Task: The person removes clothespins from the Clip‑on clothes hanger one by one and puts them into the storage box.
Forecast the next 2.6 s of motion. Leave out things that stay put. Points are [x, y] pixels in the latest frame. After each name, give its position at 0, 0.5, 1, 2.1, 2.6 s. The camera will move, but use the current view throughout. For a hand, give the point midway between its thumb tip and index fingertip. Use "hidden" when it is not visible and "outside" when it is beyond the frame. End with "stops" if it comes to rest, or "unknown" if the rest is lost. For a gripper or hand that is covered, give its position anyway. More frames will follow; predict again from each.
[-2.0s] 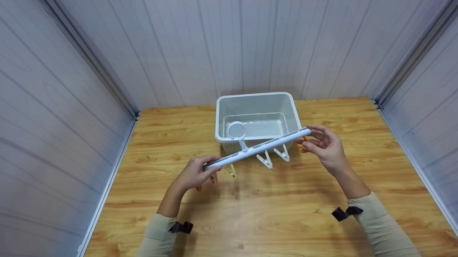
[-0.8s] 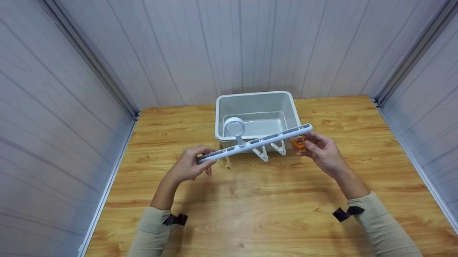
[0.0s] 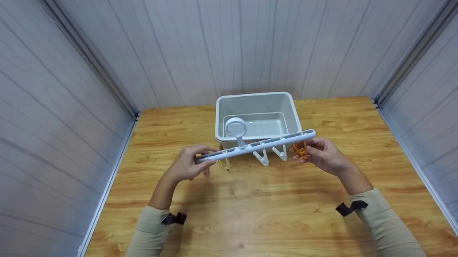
white clothespin: [281, 153] [281, 155] [281, 156] [277, 150] [274, 148]
right hand: [299, 144] [301, 147] [300, 148] [290, 146] [288, 148]

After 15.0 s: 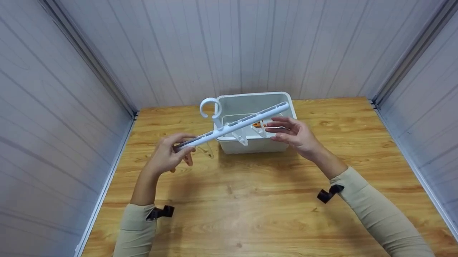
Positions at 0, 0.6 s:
white clothespin: [260, 131] [268, 135]

